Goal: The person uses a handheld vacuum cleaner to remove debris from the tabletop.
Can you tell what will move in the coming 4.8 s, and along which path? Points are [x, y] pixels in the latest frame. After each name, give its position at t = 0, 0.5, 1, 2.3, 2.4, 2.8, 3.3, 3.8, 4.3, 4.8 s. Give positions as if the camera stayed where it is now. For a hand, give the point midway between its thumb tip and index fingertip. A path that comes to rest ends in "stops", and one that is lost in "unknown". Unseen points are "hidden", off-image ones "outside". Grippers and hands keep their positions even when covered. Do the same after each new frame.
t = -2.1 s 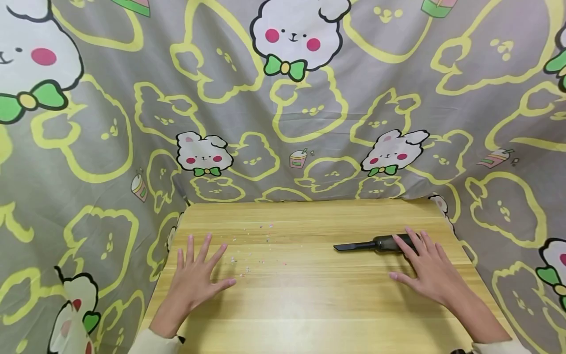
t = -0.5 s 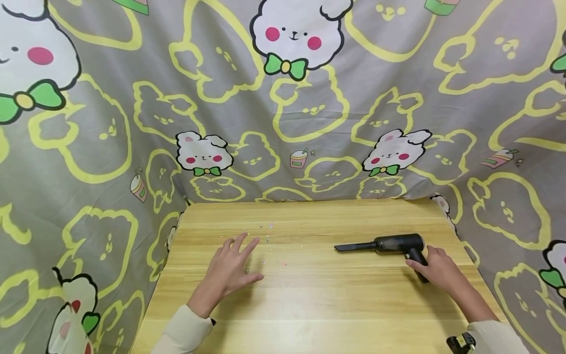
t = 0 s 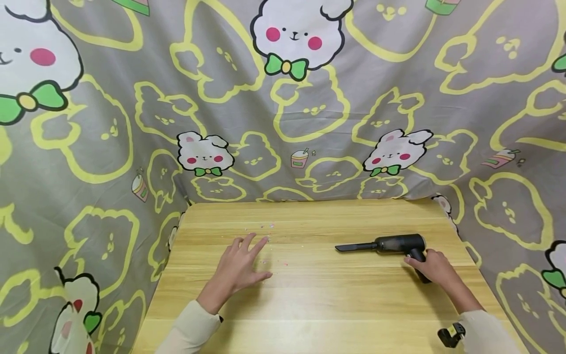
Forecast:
black handheld vacuum cleaner: [396, 243] [396, 243] [395, 244] [390, 243] [389, 243] [386, 243] [380, 244] [374, 246] [369, 249] [368, 254]
left hand: [269, 258] [276, 256] [283, 254] [301, 252] [304, 251] [316, 248] [324, 249] [333, 253] [335, 258] [333, 253]
right hand: [420, 257] [417, 262] [416, 262] [412, 262] [410, 262] [405, 263] [399, 264] [392, 265] [384, 268] [377, 278]

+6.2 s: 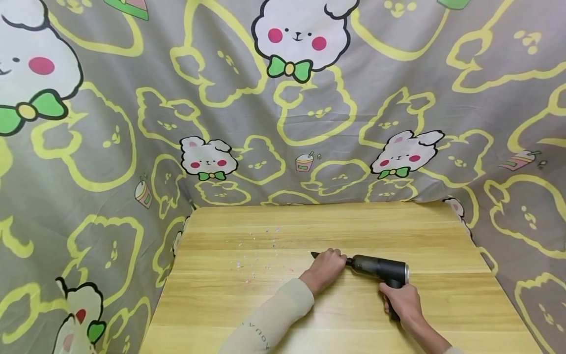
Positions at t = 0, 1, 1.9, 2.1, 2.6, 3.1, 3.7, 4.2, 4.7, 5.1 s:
black handheld vacuum cleaner: [378, 266] [372, 263] [361, 258] [358, 257] [351, 254] [346, 250] [344, 244] [337, 235] [331, 228] [329, 223]
left hand: [343, 262] [338, 258] [326, 253] [324, 252] [318, 249] [315, 244] [313, 238] [308, 233] [303, 228] [301, 227]
right hand: [384, 295] [378, 290] [366, 283] [363, 281] [354, 277] [348, 272] [346, 267] [341, 256] [338, 247] [339, 239]

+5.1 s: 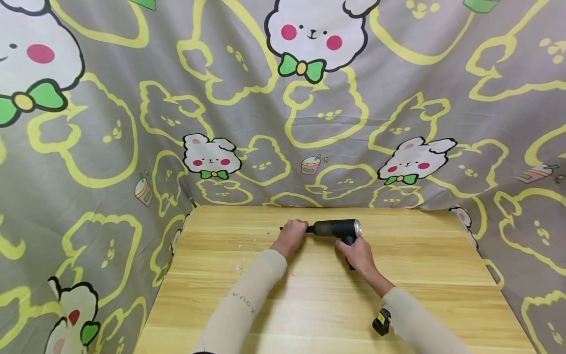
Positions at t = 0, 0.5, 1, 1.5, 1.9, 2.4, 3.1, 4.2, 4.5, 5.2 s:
black handheld vacuum cleaner: [333, 228] [330, 230] [324, 227] [320, 227] [325, 229] [330, 233] [335, 237] [338, 248] [340, 251] [349, 259]
left hand: [304, 231] [300, 232] [294, 230] [290, 231] [294, 234] [299, 238] [303, 244] [306, 253] [308, 256] [316, 266]
right hand: [343, 245] [338, 249] [331, 246] [329, 244] [335, 248] [340, 252] [345, 258] [349, 268] [351, 272] [361, 282]

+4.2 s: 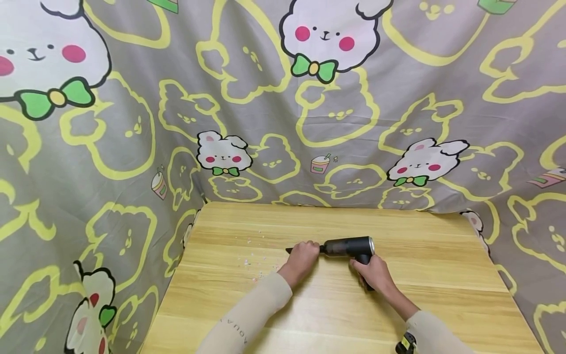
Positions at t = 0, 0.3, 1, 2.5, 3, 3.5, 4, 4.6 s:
black handheld vacuum cleaner: [346, 247] [347, 250] [356, 259] [346, 280] [339, 287] [342, 280] [350, 270] [338, 266]
left hand: [314, 251] [315, 254] [323, 264] [310, 281] [304, 287] [307, 276] [316, 263] [305, 263]
right hand: [357, 267] [358, 271] [368, 281] [355, 303] [349, 308] [350, 301] [355, 291] [344, 290]

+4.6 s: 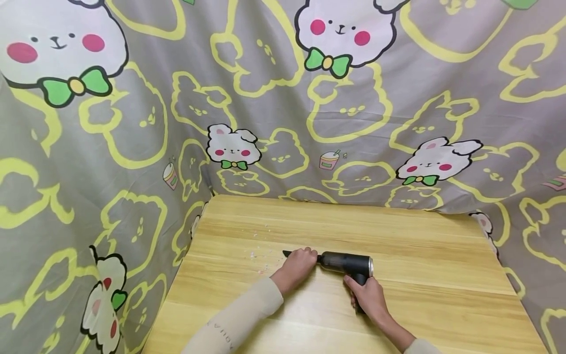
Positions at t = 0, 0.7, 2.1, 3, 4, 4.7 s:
black handheld vacuum cleaner: [344, 263] [334, 270] [321, 278] [340, 274] [345, 249] [334, 242]
left hand: [311, 258] [299, 268] [285, 275] [306, 265] [313, 242] [305, 238]
right hand: [349, 286] [339, 295] [325, 304] [343, 296] [348, 271] [339, 265]

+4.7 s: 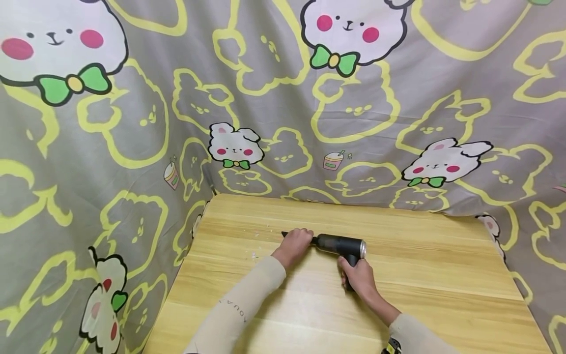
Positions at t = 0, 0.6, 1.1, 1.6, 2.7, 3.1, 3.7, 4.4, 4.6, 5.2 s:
black handheld vacuum cleaner: [338, 244] [329, 239] [321, 232] [313, 228] [298, 224] [294, 222] [297, 215] [307, 212] [310, 212] [318, 215]
left hand: [307, 239] [300, 236] [295, 231] [285, 227] [270, 230] [269, 231] [274, 230] [287, 230] [289, 230] [297, 233]
right hand: [342, 267] [334, 260] [327, 252] [320, 245] [307, 242] [302, 238] [310, 228] [325, 218] [329, 217] [337, 219]

